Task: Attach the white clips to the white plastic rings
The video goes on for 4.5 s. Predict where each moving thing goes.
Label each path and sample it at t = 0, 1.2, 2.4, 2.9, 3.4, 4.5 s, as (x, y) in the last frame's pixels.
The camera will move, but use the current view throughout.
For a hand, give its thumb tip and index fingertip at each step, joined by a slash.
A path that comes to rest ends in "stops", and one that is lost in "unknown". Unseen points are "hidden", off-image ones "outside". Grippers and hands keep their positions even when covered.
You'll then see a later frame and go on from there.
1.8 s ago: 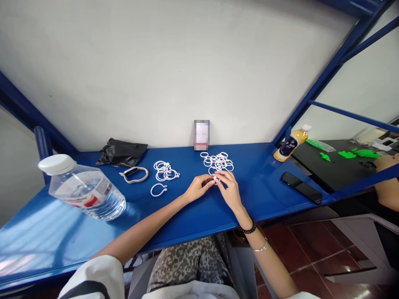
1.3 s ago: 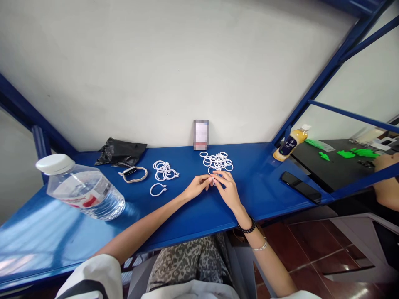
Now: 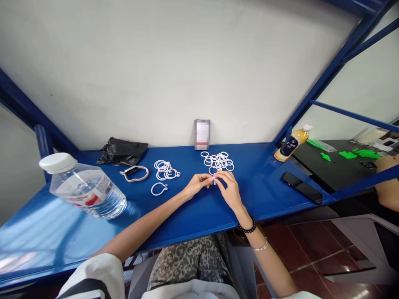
left hand: (215, 178)/(215, 182) (218, 184)/(218, 177) (218, 186)/(217, 178) (216, 183)/(215, 172) (214, 180)/(212, 169) (212, 175)/(213, 179)

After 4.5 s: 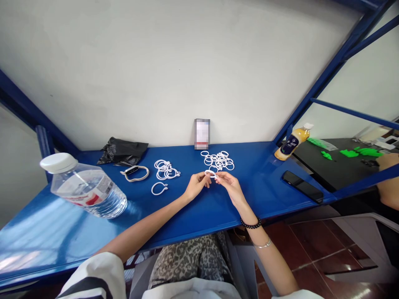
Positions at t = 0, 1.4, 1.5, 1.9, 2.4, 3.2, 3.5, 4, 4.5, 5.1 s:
white plastic ring with clip: (211, 174) (212, 174) (212, 174) (213, 174) (214, 173) (220, 171) (221, 173) (222, 174) (217, 172) (209, 170)
left hand: (212, 174)/(213, 178) (213, 176)/(212, 169) (214, 177)/(212, 169) (214, 179)/(213, 167) (211, 176)/(213, 166) (214, 179)/(216, 176) (214, 180)/(218, 177) (215, 180)/(217, 177) (215, 179)/(216, 178) (212, 175)/(213, 180)
right hand: (216, 178)/(215, 174) (218, 176)/(217, 174) (219, 176)/(218, 174) (218, 176)/(218, 175) (215, 179)/(215, 175) (218, 177)/(220, 171) (217, 177)/(221, 174) (218, 177)/(217, 176) (217, 177)/(211, 177) (214, 181)/(207, 174)

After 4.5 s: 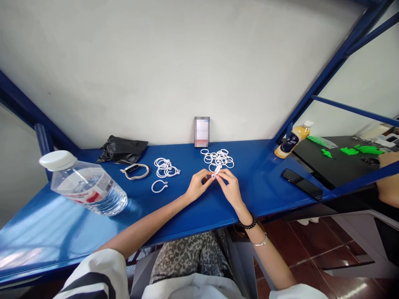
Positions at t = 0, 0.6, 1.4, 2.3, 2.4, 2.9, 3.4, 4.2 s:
white plastic ring with clip: (217, 170) (208, 168) (220, 166) hidden hidden hidden hidden hidden
bunch of white plastic rings: (170, 170) (170, 170) (171, 171) (195, 175) (197, 176) (205, 182) (205, 184) (205, 189)
left hand: (215, 177)/(216, 176) (212, 173)/(213, 178) (191, 167)/(191, 164) (201, 180)/(209, 177) (204, 182)/(212, 178) (209, 180)/(210, 172) (203, 179)/(209, 180) (211, 181)/(211, 184)
right hand: (217, 175)/(211, 175) (213, 179)/(207, 172) (222, 174)/(222, 166) (215, 180)/(209, 174) (212, 183)/(207, 174) (214, 178)/(212, 180) (220, 175)/(216, 176) (215, 177)/(212, 178)

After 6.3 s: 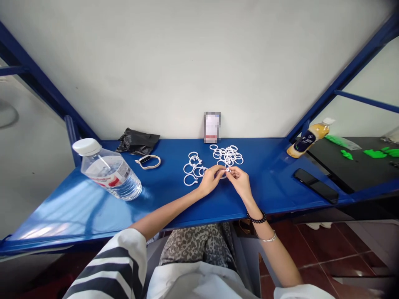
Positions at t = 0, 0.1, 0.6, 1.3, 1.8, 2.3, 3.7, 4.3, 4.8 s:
left hand: (225, 170)/(227, 171) (222, 167)/(223, 169) (221, 169)/(225, 171) (229, 178)/(228, 171) (228, 177)/(224, 166) (225, 175)/(219, 164) (223, 171)/(228, 177) stops

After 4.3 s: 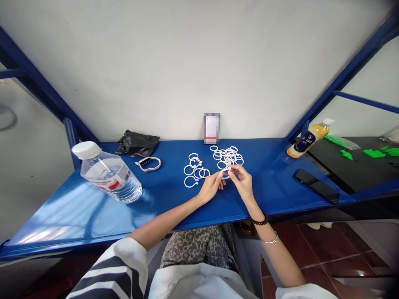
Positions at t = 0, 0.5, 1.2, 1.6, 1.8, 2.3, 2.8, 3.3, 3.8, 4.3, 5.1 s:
left hand: (223, 173)/(228, 177) (223, 172)/(228, 176) (223, 171)/(225, 169) (220, 168)/(222, 167) (221, 168)/(222, 164) (221, 169)/(221, 168) (218, 168)/(220, 168) (218, 168)/(220, 168) (219, 169)/(220, 168) (220, 171)/(221, 169) (227, 177)/(225, 174)

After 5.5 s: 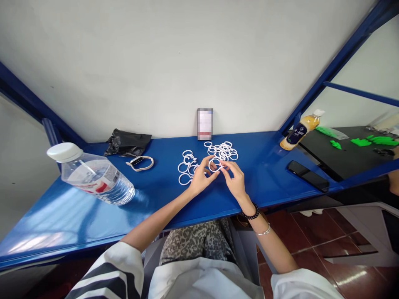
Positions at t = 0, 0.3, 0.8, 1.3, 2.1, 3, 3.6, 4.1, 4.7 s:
left hand: (220, 171)/(217, 157) (220, 172)/(217, 158) (221, 173)/(216, 160) (222, 173)/(217, 161) (219, 172)/(217, 160) (221, 172)/(220, 158) (215, 166)/(216, 162) (212, 164)/(214, 165) (210, 164)/(212, 165)

